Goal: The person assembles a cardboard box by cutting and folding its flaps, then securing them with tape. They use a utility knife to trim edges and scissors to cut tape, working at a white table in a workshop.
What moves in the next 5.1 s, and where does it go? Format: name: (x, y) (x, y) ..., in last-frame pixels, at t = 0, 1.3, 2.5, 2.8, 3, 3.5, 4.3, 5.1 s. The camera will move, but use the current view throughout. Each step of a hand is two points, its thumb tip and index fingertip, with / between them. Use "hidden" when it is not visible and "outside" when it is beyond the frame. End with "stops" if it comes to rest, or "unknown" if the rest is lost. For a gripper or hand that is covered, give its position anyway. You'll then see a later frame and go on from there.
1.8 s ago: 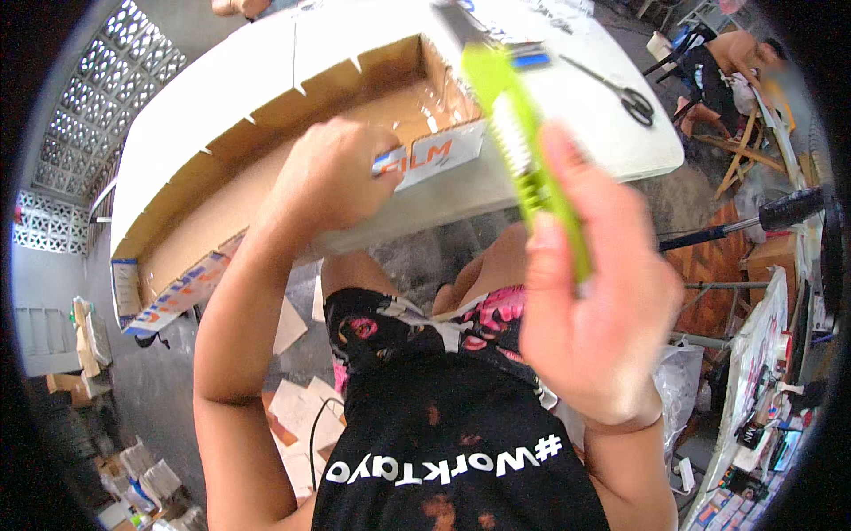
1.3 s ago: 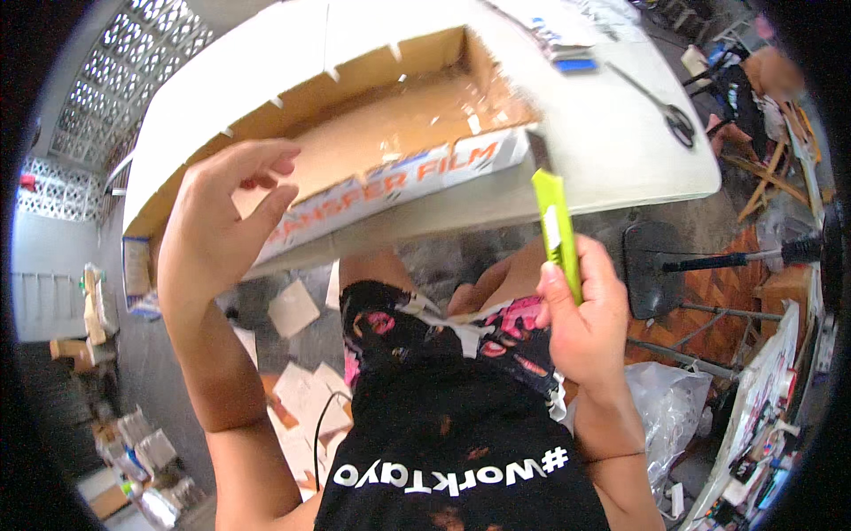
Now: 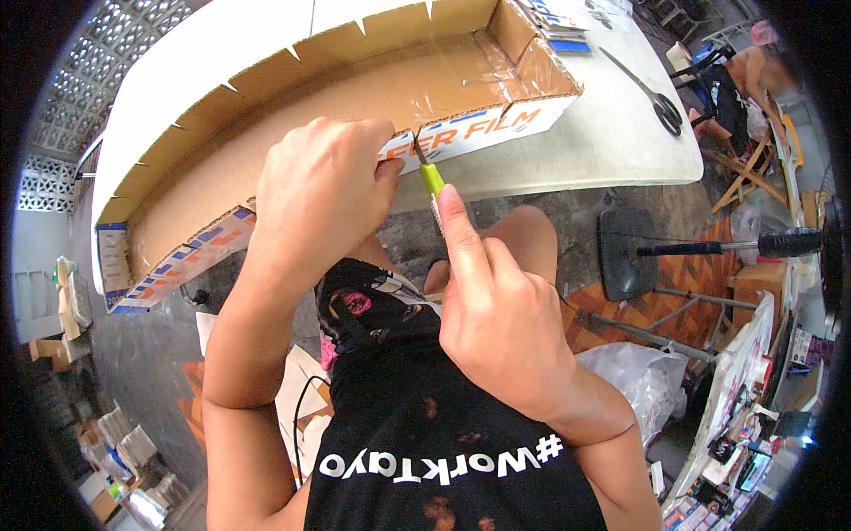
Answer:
long cardboard box: (312, 126) (298, 131) (272, 136) (270, 134) (271, 136) (268, 141) (292, 126) (322, 108)
green utility knife: (433, 186) (422, 168) (457, 163) (438, 175) (439, 185) (432, 173) (427, 170) (517, 228)
left hand: (388, 167)/(369, 155) (386, 159)/(370, 149) (386, 150)/(378, 131) (386, 149)/(371, 125) (386, 144)/(372, 130) (390, 145)/(375, 132) (387, 146)/(373, 138) (379, 152)/(368, 133)
right hand: (466, 277)/(455, 194) (458, 267)/(449, 182) (494, 259)/(484, 172) (474, 257)/(464, 183) (475, 261)/(461, 188) (470, 254)/(456, 189) (466, 259)/(450, 186) (546, 291)/(537, 218)

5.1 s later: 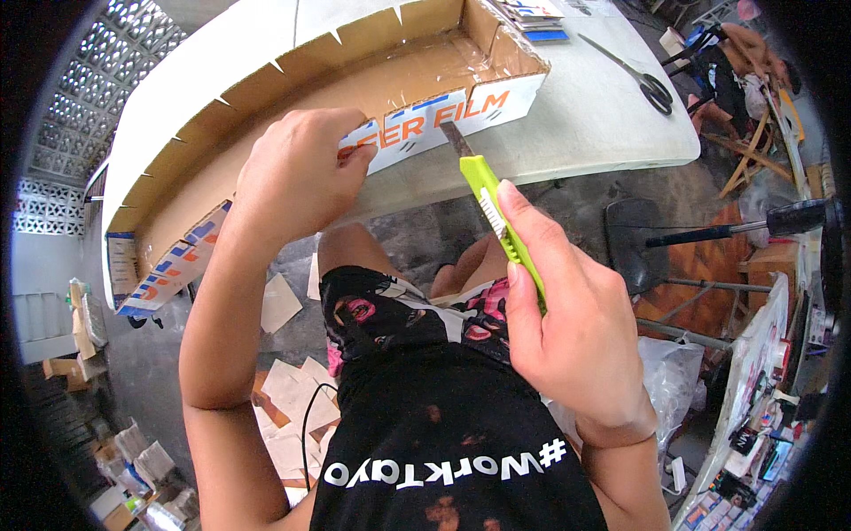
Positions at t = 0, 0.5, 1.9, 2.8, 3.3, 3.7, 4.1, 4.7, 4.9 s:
long cardboard box: (299, 119) (302, 142) (313, 133) (321, 131) (325, 133) (311, 133) (298, 135) stops
green utility knife: (497, 219) (433, 219) (329, 184) (652, 179) (605, 81) stops
black scissors: (637, 77) (637, 77) (637, 77) (637, 77) (637, 77) (648, 92) (675, 104) (680, 164) (692, 114)
left hand: (356, 157)/(345, 139) (270, 211)/(268, 174) (335, 168)/(317, 166) (322, 178)/(313, 153) (268, 216)/(256, 176) (436, 131)/(439, 101) (406, 190)/(420, 155) (406, 159)/(413, 131) (418, 136)/(421, 122)
right hand: (524, 278)/(506, 202) (477, 260)/(458, 184) (407, 270)/(378, 188) (635, 192)/(620, 203) (629, 69)/(632, 59) (658, 113)/(655, 105) (685, 125)/(686, 106) (682, 169)/(677, 148) (693, 114)/(688, 97)

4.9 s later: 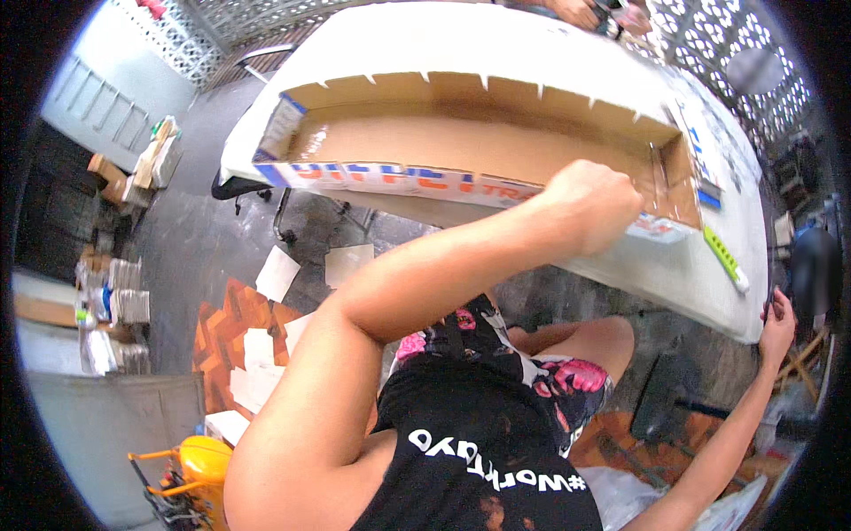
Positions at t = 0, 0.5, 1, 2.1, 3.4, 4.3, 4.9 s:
long cardboard box: (472, 153) (508, 175) (508, 175) (510, 171) (562, 155) (582, 193) (552, 192)
black scissors: (769, 305) (749, 254) stops
notched cardboard strip with blue letters: (702, 142) (702, 142) (702, 142) (740, 220) (639, 258) (586, 116) (615, 159)
left hand: (603, 225)/(606, 215) (369, 65)/(368, 51) (449, 125)/(456, 105) (553, 235)/(571, 208) (612, 212)/(609, 163) (576, 132)/(561, 99) (589, 118)/(589, 110)
right hand: (769, 305)/(773, 289) (767, 264)/(764, 256) (730, 252)/(736, 247) (741, 257)/(745, 250) (676, 314)/(688, 274) (682, 264)/(707, 235) (707, 273)/(722, 256)

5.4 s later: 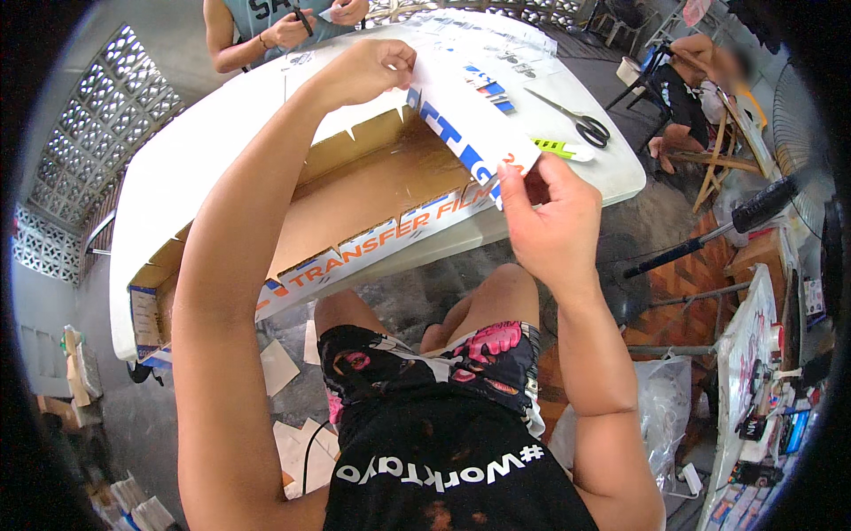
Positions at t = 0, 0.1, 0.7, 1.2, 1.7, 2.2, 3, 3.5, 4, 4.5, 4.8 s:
long cardboard box: (332, 219) (332, 219) (332, 219) (332, 219) (332, 227) (338, 228) (325, 223) (321, 239) (321, 248) (336, 236) (331, 235)
notched cardboard strip with blue letters: (468, 126) (466, 128) (446, 123) (441, 129) (443, 144) (449, 159) (449, 173) (456, 169) (459, 180) (462, 182) (456, 189)
left hand: (405, 84)/(408, 75) (406, 87)/(409, 78) (391, 92)/(389, 84) (392, 95)/(394, 91) (400, 92)/(421, 78) (415, 89)/(412, 102) (417, 94)/(414, 105) (385, 139)/(380, 134) (390, 136)/(383, 138) (390, 136)/(390, 129) (388, 142)/(390, 131)
right hand: (504, 167)/(510, 175) (495, 169)/(504, 178) (471, 159)/(491, 172) (467, 170)/(485, 181) (474, 193)/(493, 208) (475, 204)/(494, 216) (416, 120)/(439, 127) (426, 133)/(438, 134) (432, 138)/(443, 135) (408, 132)/(440, 142) (425, 148)/(446, 151)

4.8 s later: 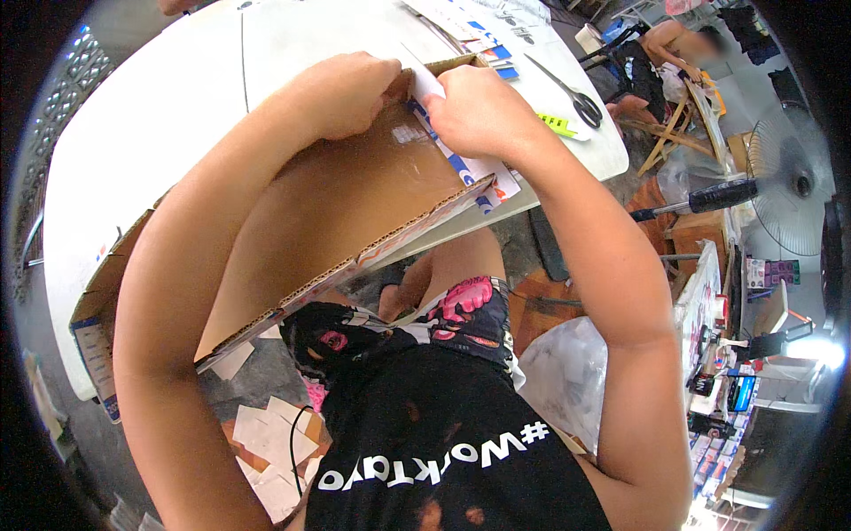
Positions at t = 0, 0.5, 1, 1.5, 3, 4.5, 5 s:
long cardboard box: (312, 212) (317, 203) (226, 147) (223, 129) stops
notched cardboard strip with blue letters: (460, 159) (619, 76) (519, 170) (458, 151) (537, 190) (427, 169) (461, 174)
left hand: (379, 98)/(381, 84) (384, 100)/(380, 86) (278, 59)/(289, 40) (283, 33)/(293, 7) (283, 198)/(278, 173) (343, 285)/(342, 277) (286, 244)/(266, 237)
right hand: (432, 110)/(448, 114) (574, 5)/(582, 10) (526, 135)/(522, 123) (464, 124)/(455, 114) (551, 169)/(553, 134) (467, 233)/(483, 123) (489, 218)/(509, 128)

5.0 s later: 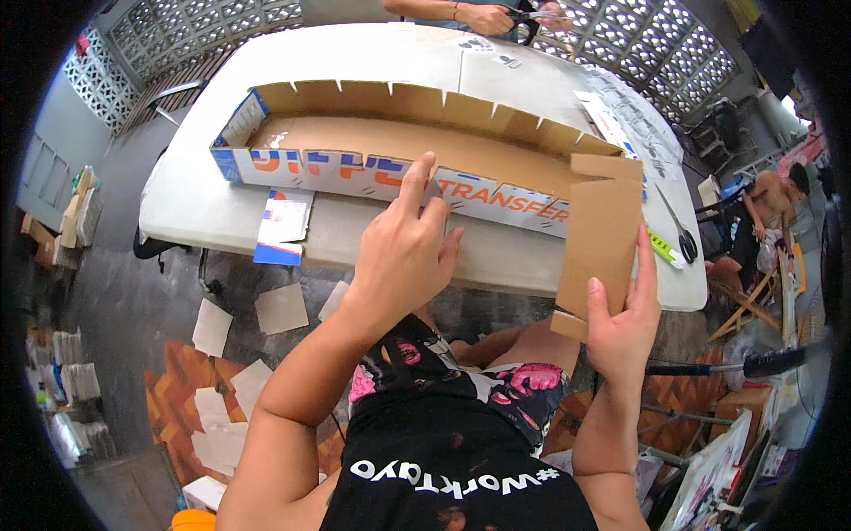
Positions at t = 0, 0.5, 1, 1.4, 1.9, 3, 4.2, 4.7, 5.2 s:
notched cardboard strip with blue letters: (598, 246) (615, 260) (616, 269) (533, 195) (549, 215) hidden hidden hidden hidden
notched cardboard strip with orange and blue print: (283, 227) (283, 227) (283, 227) (288, 194) (495, 220) hidden hidden hidden hidden
stack of printed cardboard strips: (609, 126) (609, 126) (609, 126) (609, 126) (608, 125) (416, 134) (536, 212) (536, 212) hidden
left hand: (454, 235)/(444, 220) (362, 198)/(344, 180) (285, 188)/(269, 178) (282, 203)/(264, 184) (428, 246)/(453, 200) (459, 263)/(469, 225) (498, 207)/(507, 181) (532, 240)/(534, 204) (571, 258)/(574, 237)
right hand: (603, 286)/(639, 225) (614, 301)/(651, 250) (615, 310)/(639, 265) (560, 209)/(561, 188) (606, 155)/(618, 160) (499, 224)/(514, 185) (677, 447)/(674, 453) (562, 429)/(562, 433) outside

